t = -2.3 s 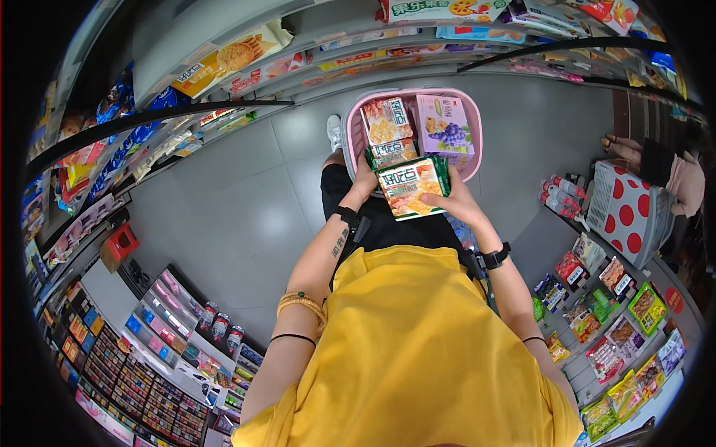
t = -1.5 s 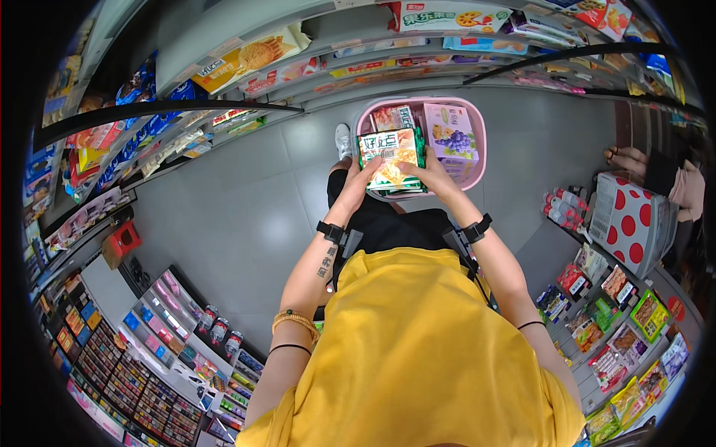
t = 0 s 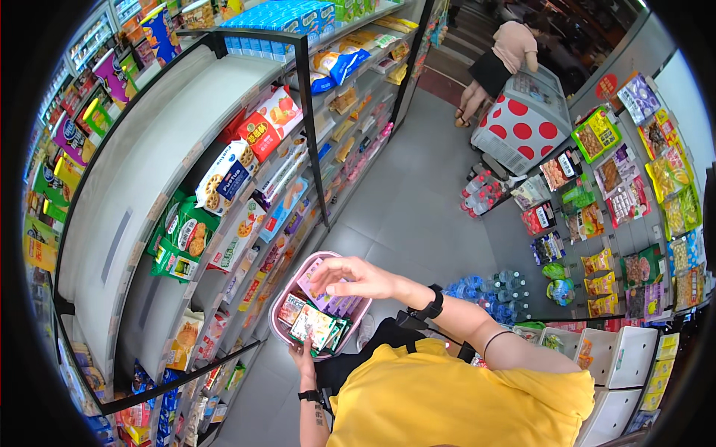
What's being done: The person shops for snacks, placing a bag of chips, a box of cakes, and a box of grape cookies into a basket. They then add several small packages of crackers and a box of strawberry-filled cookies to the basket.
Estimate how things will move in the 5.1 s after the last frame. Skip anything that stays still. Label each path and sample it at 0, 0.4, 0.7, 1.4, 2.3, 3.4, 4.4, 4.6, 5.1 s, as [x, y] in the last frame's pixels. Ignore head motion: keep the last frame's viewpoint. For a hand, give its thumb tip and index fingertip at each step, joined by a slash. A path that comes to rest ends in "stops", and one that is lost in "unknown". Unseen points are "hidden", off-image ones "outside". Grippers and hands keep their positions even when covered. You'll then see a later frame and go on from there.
bunch of green cracker bags: [185, 237] [185, 237] [185, 237] [185, 237] [184, 237] [185, 235] [183, 286] [189, 312] [319, 370]
left hand: [308, 341]/[291, 341] [281, 375]/[286, 378] [294, 402]/[295, 405] [250, 378]/[246, 373] [186, 264]/[145, 243] [188, 258]/[152, 242] [176, 316]/[148, 297] [186, 349]/[153, 323] [300, 384]/[286, 354]
right hand: [329, 289]/[316, 283] [544, 432]/outside outside [270, 423]/[244, 406] [410, 340]/[410, 337] [415, 338]/[414, 338] [405, 328]/[405, 328] [402, 328]/[401, 327] [357, 352]/[340, 328]

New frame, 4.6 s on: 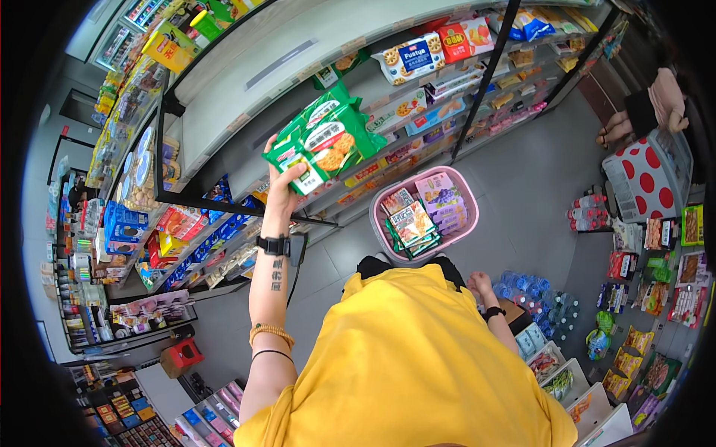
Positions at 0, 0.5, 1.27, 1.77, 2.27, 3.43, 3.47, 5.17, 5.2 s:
bunch of green cracker bags: [322, 143] [399, 256] [415, 228] stops
left hand: [305, 167]/[281, 135] [375, 260]/[378, 230] [404, 219]/[404, 208] [407, 217]/[399, 201] [389, 197]/[389, 197] [342, 269]/[342, 273] [342, 267]/[342, 271] [346, 97]/[338, 81] [346, 97]/[338, 79]
right hand: [472, 275]/[471, 274] [445, 257]/[438, 232] [427, 240]/[444, 234] [427, 240]/[446, 235] [448, 232]/[459, 233] [470, 292]/[471, 289] [470, 293]/[471, 290] [468, 308]/[465, 308] [468, 308]/[465, 308]

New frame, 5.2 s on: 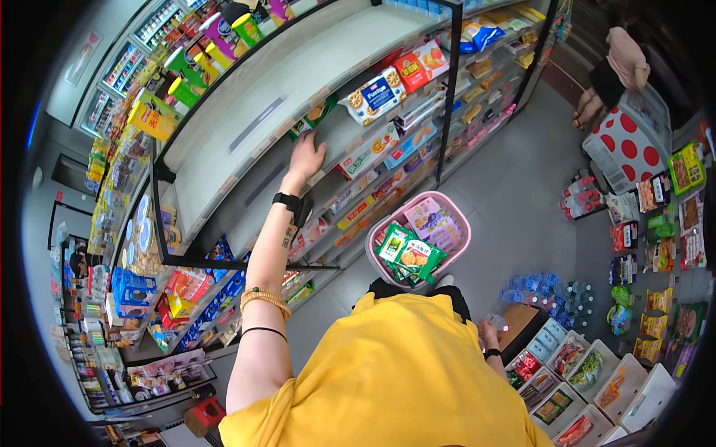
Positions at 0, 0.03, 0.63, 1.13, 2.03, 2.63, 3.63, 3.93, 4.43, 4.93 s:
blue and white cookie pack: [375, 96] [375, 96] [375, 95] [372, 97] [364, 204] [380, 232] stops
left hand: [324, 144]/[315, 130] [324, 144]/[314, 128] [362, 117]/[333, 98] [366, 115]/[343, 97] [366, 230]/[352, 217] [379, 242]/[368, 241] [349, 279]/[346, 280] [335, 310]/[335, 312] [330, 313]/[332, 314] [348, 303]/[346, 306]
right hand: [481, 321]/[479, 322] [481, 321]/[479, 322] [481, 324]/[480, 325] [478, 330]/[476, 332] [483, 320]/[482, 320] [491, 327]/[489, 326] [477, 324]/[476, 324] [476, 305]/[476, 307] [461, 286]/[461, 286] [485, 323]/[484, 324]

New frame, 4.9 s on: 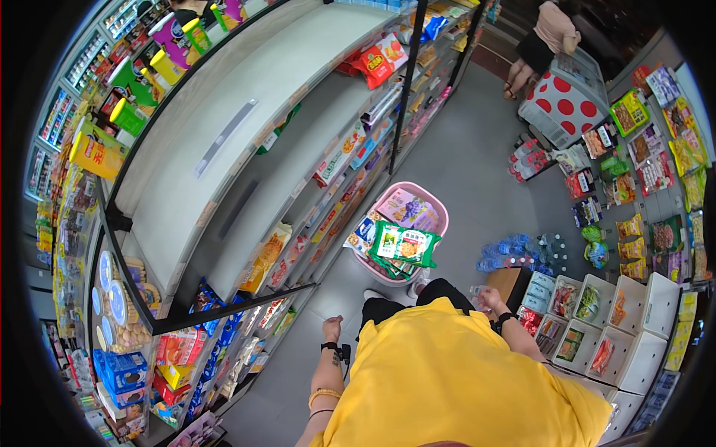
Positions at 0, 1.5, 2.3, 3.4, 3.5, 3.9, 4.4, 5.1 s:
red and white strawberry cookie pack: [381, 59] [381, 59] [381, 59] [380, 61] [381, 61] [400, 52] [439, 141] [460, 202]
left hand: [341, 316]/[340, 320] [410, 335]/[413, 340] [384, 313]/[385, 315] [372, 83]/[353, 88] [374, 84]/[356, 88] [396, 77]/[373, 73] [445, 174]/[419, 177] [477, 224]/[449, 234]
right hand: [480, 294]/[479, 295] [483, 230]/[481, 229] [456, 172]/[452, 172] [472, 148]/[471, 151] [472, 150]/[471, 153] [462, 147]/[460, 151] [430, 107]/[419, 105] [352, 46]/[347, 54]

